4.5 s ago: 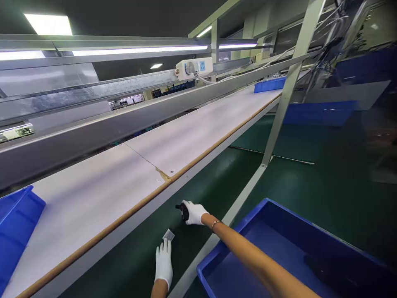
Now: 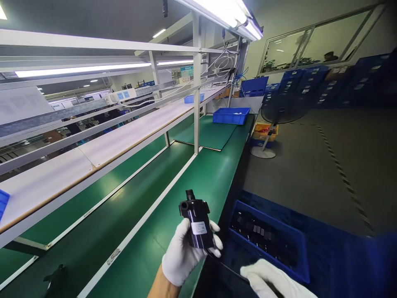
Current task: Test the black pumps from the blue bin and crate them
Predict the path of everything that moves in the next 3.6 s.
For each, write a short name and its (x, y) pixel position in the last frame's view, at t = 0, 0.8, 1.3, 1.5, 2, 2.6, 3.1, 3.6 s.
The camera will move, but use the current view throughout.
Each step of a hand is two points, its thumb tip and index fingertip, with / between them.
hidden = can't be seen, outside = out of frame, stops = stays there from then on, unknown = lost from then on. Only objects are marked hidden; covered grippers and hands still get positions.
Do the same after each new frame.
black pump with cable and adapter: (198, 222) (198, 248) (198, 247) (199, 249) (202, 251) (205, 250) (220, 251) (190, 229)

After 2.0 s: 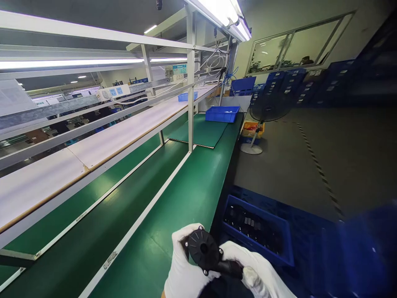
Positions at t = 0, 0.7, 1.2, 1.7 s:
black pump with cable and adapter: (204, 250) (206, 249) (221, 248) (191, 229)
left hand: (214, 264)/(191, 232) (217, 271)/(196, 232) (181, 238)/(190, 230) (192, 231)/(196, 221)
right hand: (244, 269)/(216, 276) (244, 265)/(219, 275) (234, 229)/(224, 238) (215, 226)/(213, 252)

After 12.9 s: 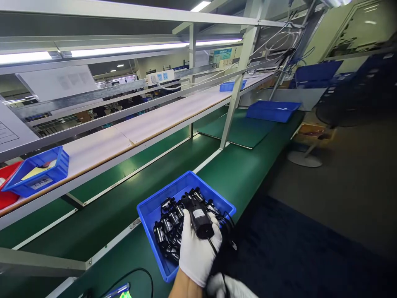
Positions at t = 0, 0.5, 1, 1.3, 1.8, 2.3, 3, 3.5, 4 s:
black pump with cable and adapter: (200, 220) (234, 255) (273, 291) (262, 282) (248, 277) (262, 278) (221, 241) (264, 166) hidden
left hand: (186, 210)/(205, 214) (205, 236)/(243, 250) outside/(240, 251) outside/(233, 248) outside/(225, 247) (203, 251)/(210, 242) (202, 228)/(229, 237) unknown

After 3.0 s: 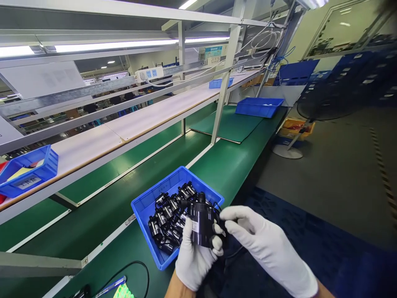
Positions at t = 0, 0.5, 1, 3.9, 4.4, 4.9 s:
black pump with cable and adapter: (202, 222) (231, 151) hidden (91, 218) stops
black pump with cable and adapter: (162, 199) (162, 199) (162, 199) (206, 223) (206, 229) (214, 235)
right hand: (219, 227)/(219, 223) (210, 175)/(215, 124) unknown

